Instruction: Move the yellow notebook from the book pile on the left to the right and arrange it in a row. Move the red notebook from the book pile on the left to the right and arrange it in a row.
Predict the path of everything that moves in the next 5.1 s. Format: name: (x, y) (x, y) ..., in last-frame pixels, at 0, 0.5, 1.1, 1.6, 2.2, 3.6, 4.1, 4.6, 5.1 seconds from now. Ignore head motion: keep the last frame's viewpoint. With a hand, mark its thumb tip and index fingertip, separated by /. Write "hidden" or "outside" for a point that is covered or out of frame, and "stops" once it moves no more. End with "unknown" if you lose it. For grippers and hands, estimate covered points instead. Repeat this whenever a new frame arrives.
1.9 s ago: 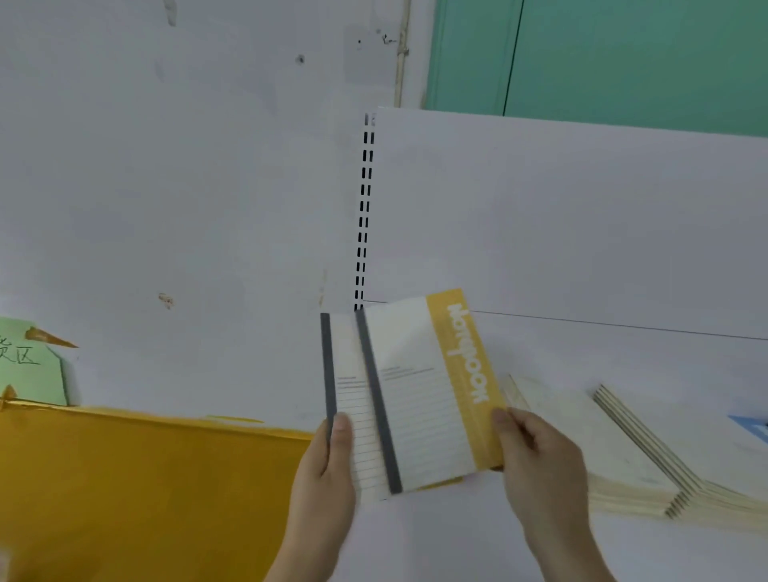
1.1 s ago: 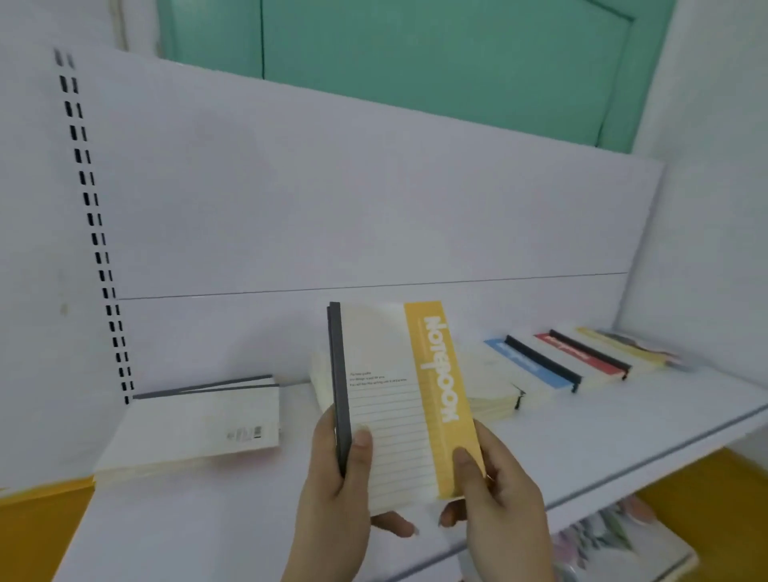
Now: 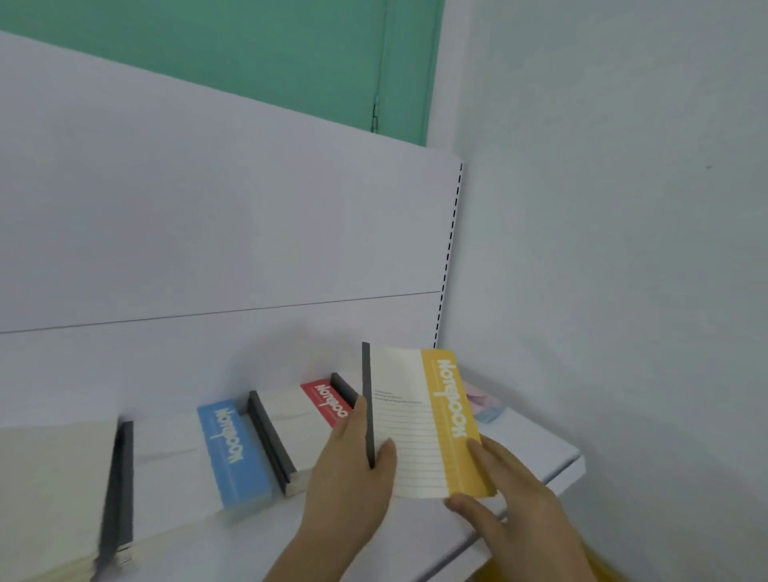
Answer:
yellow-striped notebook: (422, 420) (403, 391) (395, 394) (401, 393) (409, 395) stops
left hand: (391, 433)/(379, 383) (425, 426)/(378, 380) (415, 422)/(373, 402) (418, 421)/(377, 399) (350, 427)/(304, 398) unknown
right hand: (442, 502)/(462, 432) (446, 406)/(443, 401) (442, 408)/(419, 394) (465, 404)/(421, 383) (385, 438)/(370, 401) unknown

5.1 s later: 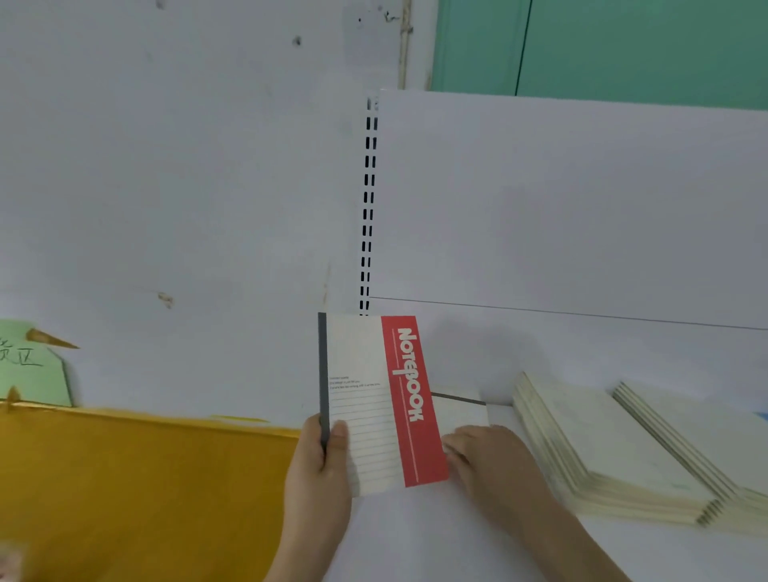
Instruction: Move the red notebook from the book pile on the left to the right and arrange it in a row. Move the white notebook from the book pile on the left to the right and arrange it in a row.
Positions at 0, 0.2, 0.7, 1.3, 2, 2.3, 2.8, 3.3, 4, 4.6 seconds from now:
red-striped notebook: (379, 402) (372, 398) (373, 386) hidden hidden hidden hidden hidden hidden hidden
red-striped notebook: (456, 414) (444, 390) (442, 393) (564, 423) outside outside outside outside outside outside
left hand: (341, 418)/(350, 428) (335, 420)/(342, 423) (372, 413)/(393, 426) (510, 430)/(530, 424) outside outside outside outside outside outside
right hand: (448, 445)/(447, 448) (483, 406)/(475, 402) (503, 408)/(485, 417) (632, 487)/(630, 433) outside outside outside outside outside outside

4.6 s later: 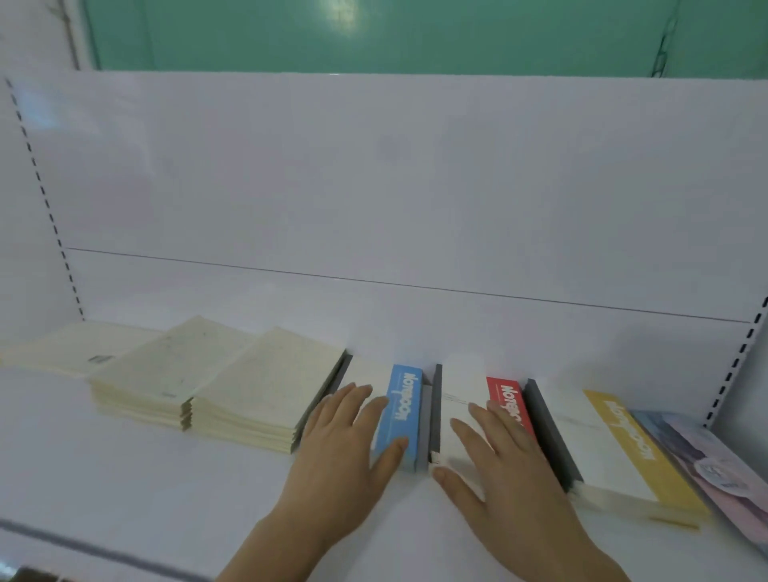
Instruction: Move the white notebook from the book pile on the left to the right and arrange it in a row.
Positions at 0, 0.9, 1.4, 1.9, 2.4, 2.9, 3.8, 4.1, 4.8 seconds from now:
white patterned notebook: (82, 348) (82, 348) (82, 348) (29, 337) outside outside outside hidden hidden
white patterned notebook: hidden hidden hidden (28, 322) (51, 334) (72, 345) outside outside (157, 345)
left hand: (406, 434)/(390, 394) outside outside/(6, 334) outside outside outside outside outside (116, 339)/(134, 332)
right hand: (439, 464)/(454, 442) outside/(10, 370) (32, 370)/(74, 334) (18, 338)/(37, 334) outside (56, 363)/(69, 371) outside outside (150, 359)/(190, 334)

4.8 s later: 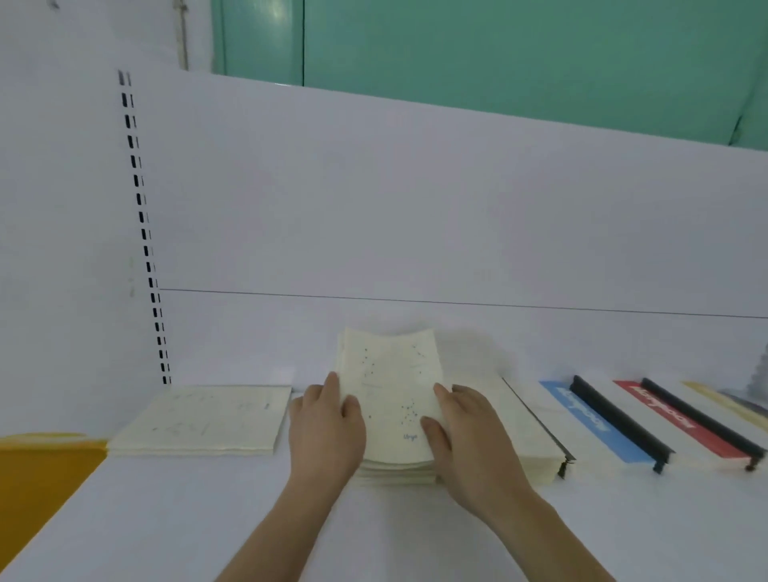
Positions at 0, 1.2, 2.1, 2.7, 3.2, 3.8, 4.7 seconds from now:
white patterned notebook: (394, 396) (394, 401) (296, 404) stops
white patterned notebook: (206, 418) (206, 418) (219, 414) (168, 370) (161, 394) (90, 395) hidden
white patterned notebook: hidden hidden hidden (174, 408) (234, 412) (203, 360) (243, 408)
left hand: (342, 396)/(336, 385) (377, 444)/(347, 377) (168, 449)/(175, 425) (155, 390)/(156, 368) (101, 400)/(108, 378) (21, 401)/(30, 373) (222, 381)/(232, 370)
right hand: (428, 412)/(438, 379) (412, 454)/(408, 401) (224, 440)/(240, 437) (140, 438)/(143, 440) (223, 452)/(243, 436) (240, 377)/(249, 365) (263, 457)/(301, 406)

